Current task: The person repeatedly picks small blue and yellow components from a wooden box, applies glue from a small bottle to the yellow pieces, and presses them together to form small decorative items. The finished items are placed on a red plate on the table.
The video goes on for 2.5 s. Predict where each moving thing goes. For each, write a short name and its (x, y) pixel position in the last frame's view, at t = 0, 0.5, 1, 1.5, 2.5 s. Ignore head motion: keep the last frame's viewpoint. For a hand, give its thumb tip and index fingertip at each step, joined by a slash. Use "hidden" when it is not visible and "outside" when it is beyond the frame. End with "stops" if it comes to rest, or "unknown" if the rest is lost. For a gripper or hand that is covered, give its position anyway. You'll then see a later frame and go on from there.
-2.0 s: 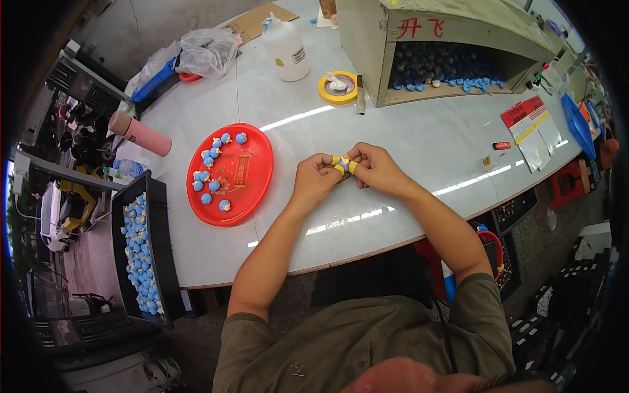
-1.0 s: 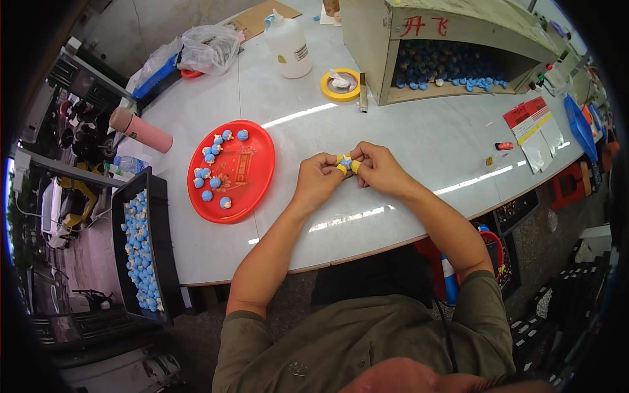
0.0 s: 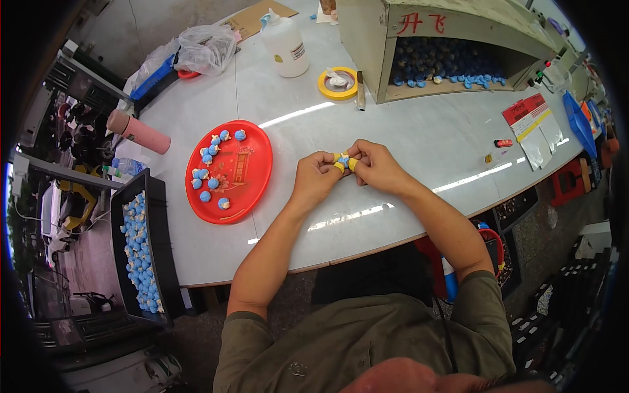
small blue and white figurine: (344, 161) (344, 159) (343, 161) (352, 170) (299, 147)
left hand: (339, 166)/(342, 161) (339, 162)/(339, 154) (336, 153)/(344, 153) (343, 156)/(352, 155) (313, 146)/(303, 135)
right hand: (357, 165)/(349, 159) (352, 163)/(350, 159) (348, 170)/(353, 154) (345, 179)/(355, 164) (367, 145)/(373, 135)

